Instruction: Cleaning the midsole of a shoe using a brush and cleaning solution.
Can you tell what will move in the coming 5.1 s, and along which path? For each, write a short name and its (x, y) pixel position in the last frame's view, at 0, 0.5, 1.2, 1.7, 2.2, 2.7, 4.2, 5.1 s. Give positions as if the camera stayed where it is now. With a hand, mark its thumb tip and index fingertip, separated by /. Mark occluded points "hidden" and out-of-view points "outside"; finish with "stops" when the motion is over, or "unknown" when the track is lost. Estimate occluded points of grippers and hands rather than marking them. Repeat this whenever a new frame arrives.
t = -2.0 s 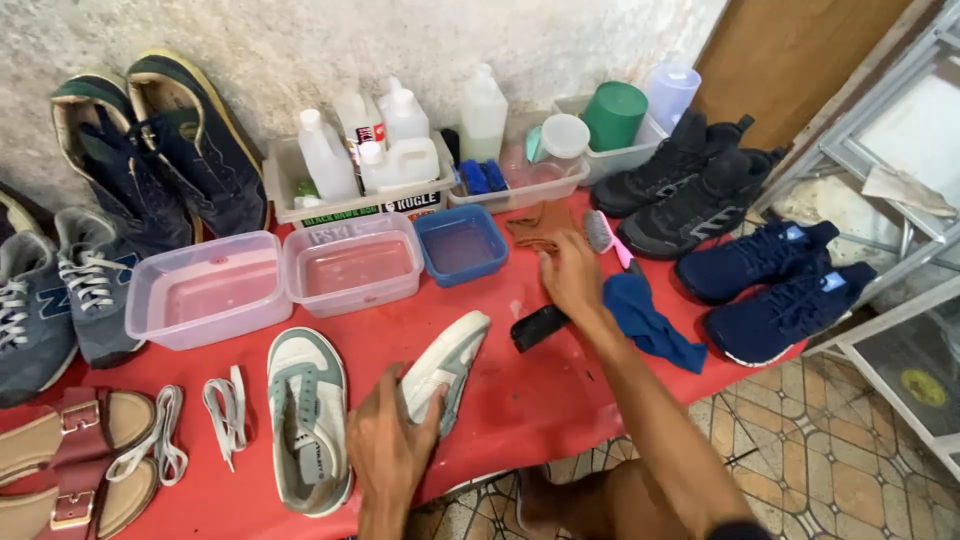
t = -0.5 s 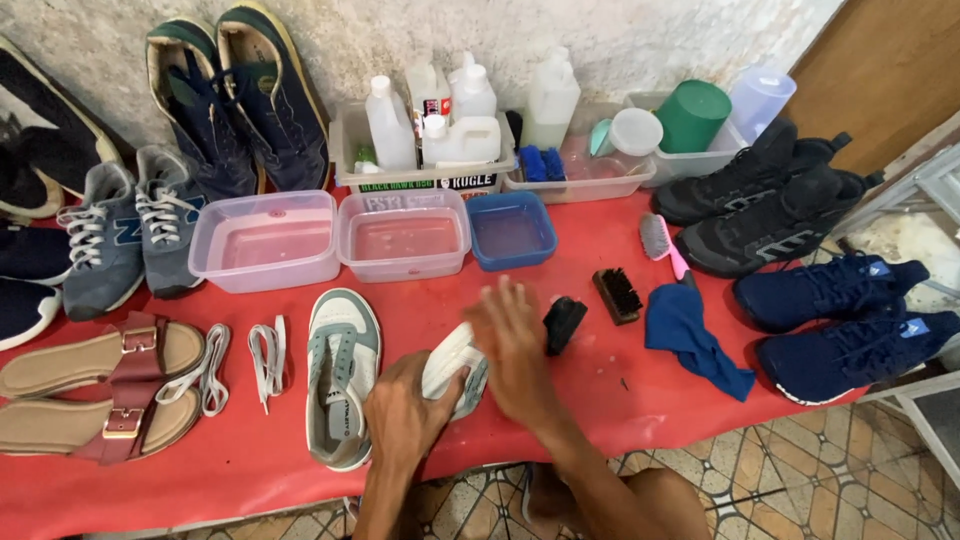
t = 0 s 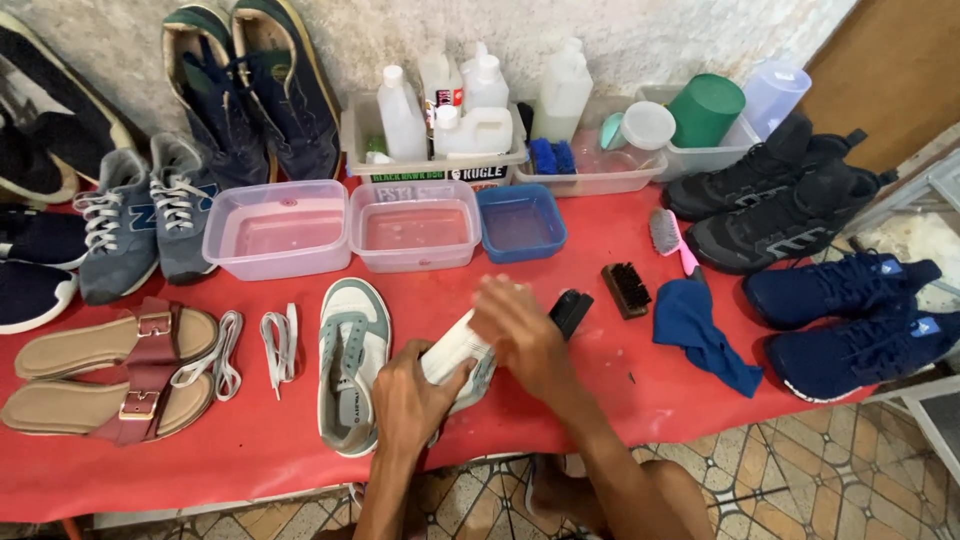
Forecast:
white and green sneaker: (458, 357) (461, 355) (458, 353) (466, 356) (478, 344) (461, 358) (470, 339) (487, 346)
brown cloth: (495, 315) (479, 333) (473, 324) (500, 321) (538, 302) (489, 332) (481, 343) (598, 217)
left hand: (464, 367)/(430, 351) (463, 367)/(431, 354) (462, 385)/(433, 355) (466, 370)/(441, 350) (474, 363)/(442, 346) (464, 371)/(439, 346) (463, 363)/(431, 346) (461, 413)/(458, 335)
right hand: (486, 344)/(476, 295) (469, 359)/(463, 340) (460, 374)/(446, 345) (494, 331)/(491, 296) (541, 297)/(524, 278) (472, 364)/(468, 317) (512, 328)/(491, 323) (550, 302)/(556, 273)

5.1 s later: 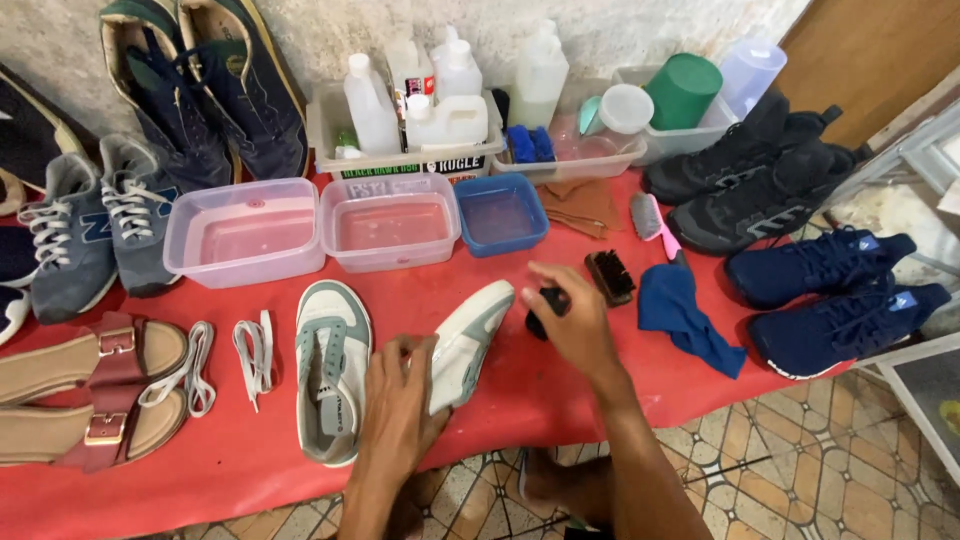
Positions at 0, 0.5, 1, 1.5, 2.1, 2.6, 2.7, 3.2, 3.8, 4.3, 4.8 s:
white and green sneaker: (465, 345) (445, 352) (439, 350) (443, 337) (451, 316) (453, 316) (455, 312) (457, 314) (459, 312) (461, 313) (448, 316)
black shoe brush: (546, 310) (546, 310) (540, 320) (541, 312) (545, 351) (548, 351) (547, 350) (542, 216) (481, 205) (489, 195) (445, 217)
left hand: (441, 415)/(434, 337) (419, 373)/(410, 357) (449, 412)/(398, 353) (426, 380)/(402, 357) (401, 340)/(404, 335) (451, 358)/(415, 330) (457, 360)/(413, 326) (449, 355)/(396, 316) (450, 354)/(399, 316) (447, 360)/(400, 315) (449, 352)/(404, 314)
right hand: (527, 298)/(531, 268) (503, 340)/(496, 313) (525, 339)/(534, 300) (526, 347)/(542, 292) (522, 368)/(555, 337) (515, 367)/(549, 333) (515, 368)/(548, 329) (524, 235)/(553, 191) (478, 227)/(485, 186) (481, 193)/(489, 188) (437, 246)/(443, 202)

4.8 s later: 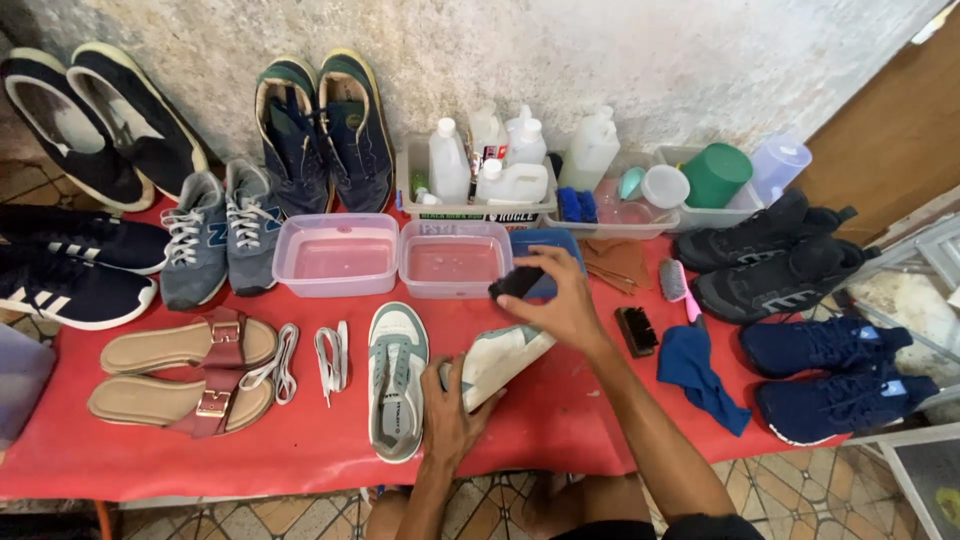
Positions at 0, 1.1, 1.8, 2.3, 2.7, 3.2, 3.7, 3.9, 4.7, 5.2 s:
black shoe brush: (518, 280) (475, 252) (479, 250) (554, 325) (538, 355) (560, 327) (531, 355) (560, 324) (537, 349) (560, 327)
left hand: (500, 392)/(465, 354) (493, 393)/(459, 353) (496, 394)/(464, 355) (497, 390)/(475, 351) (499, 398)/(489, 360) (495, 400)/(489, 362) (495, 402)/(499, 369) stops
right hand: (506, 303)/(515, 266) (464, 267)/(473, 241) (461, 258)/(477, 244) (531, 353)/(545, 316) (515, 377)/(521, 340) (536, 348)/(547, 316) (512, 383)/(515, 349) (532, 342)/(546, 312) (519, 370)/(516, 337) (532, 346)/(545, 310)

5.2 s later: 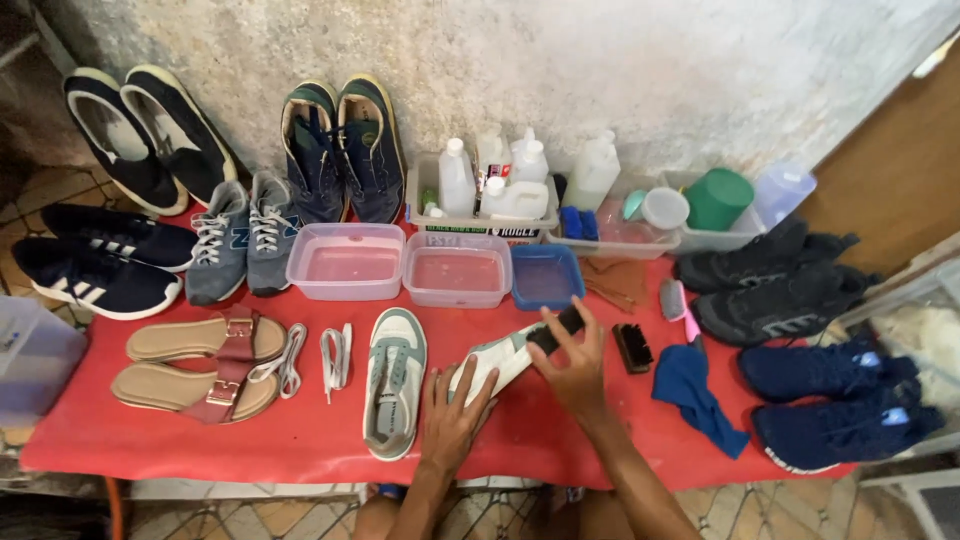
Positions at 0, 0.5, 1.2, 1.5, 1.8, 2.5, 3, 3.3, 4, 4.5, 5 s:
black shoe brush: (557, 330) (538, 352) (533, 349) (543, 343) (535, 347) (553, 339) (551, 329) (556, 326) (559, 337) (528, 355) (553, 328)
right hand: (530, 348)/(542, 313) (519, 374)/(518, 339) (516, 367)/(522, 335) (525, 363)/(528, 334) (515, 367)/(519, 335) (529, 360)/(534, 330) (528, 341)/(538, 308) (535, 339)/(547, 305) (534, 345)/(554, 315) (510, 379)/(512, 343) (529, 343)/(543, 312)

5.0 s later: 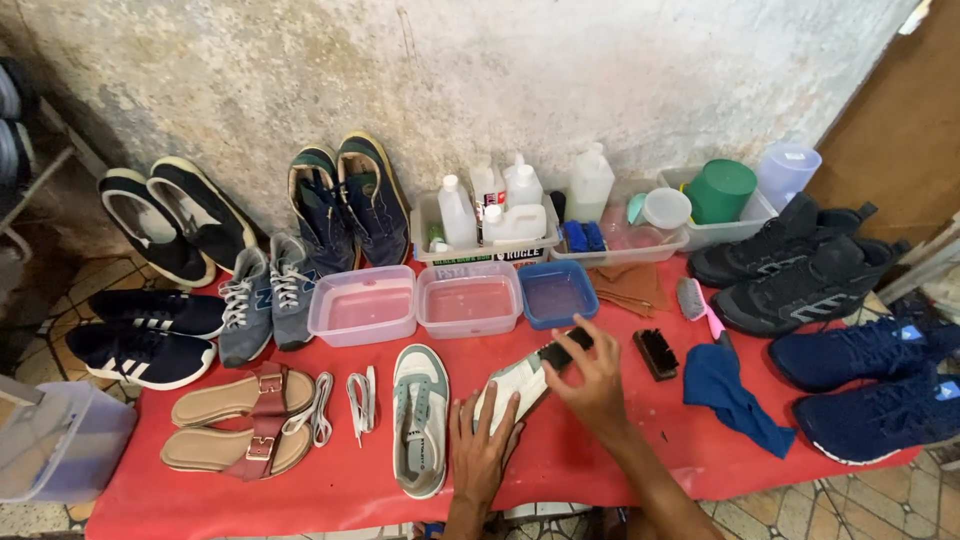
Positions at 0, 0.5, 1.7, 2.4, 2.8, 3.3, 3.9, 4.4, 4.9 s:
black shoe brush: (567, 348) (545, 370) (574, 329) (581, 330) (574, 334) (539, 386) (537, 382) (573, 352) (558, 361)
right hand: (546, 367)/(554, 334) (535, 393)/(528, 363) (561, 350)/(551, 317) (569, 348)/(563, 319) (555, 352)/(555, 321) (527, 406)/(513, 397) (519, 412)/(515, 385) (558, 370)/(558, 345) (544, 381)/(537, 358)

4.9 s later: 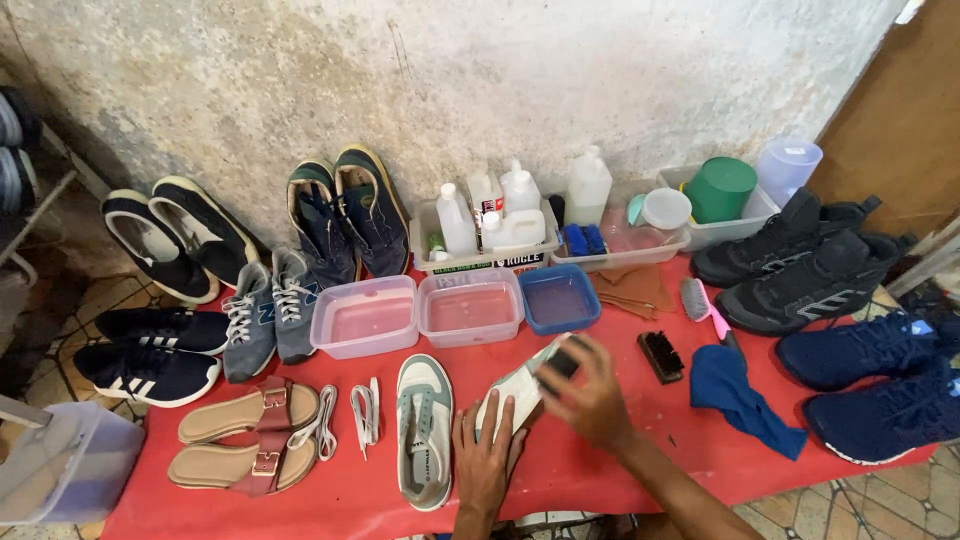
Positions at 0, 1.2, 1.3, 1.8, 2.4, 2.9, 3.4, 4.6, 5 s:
black shoe brush: (558, 369) (565, 366) (535, 404) (564, 356) (560, 358) (583, 335) (557, 358) (556, 349) (538, 370)
right hand: (545, 389)/(537, 366) (549, 383)/(547, 363) (526, 434)/(509, 413) (547, 374)/(544, 346) (547, 382)/(538, 354) (568, 345)/(569, 317) (545, 384)/(533, 354) (543, 358)/(536, 334) (533, 378)/(523, 368)

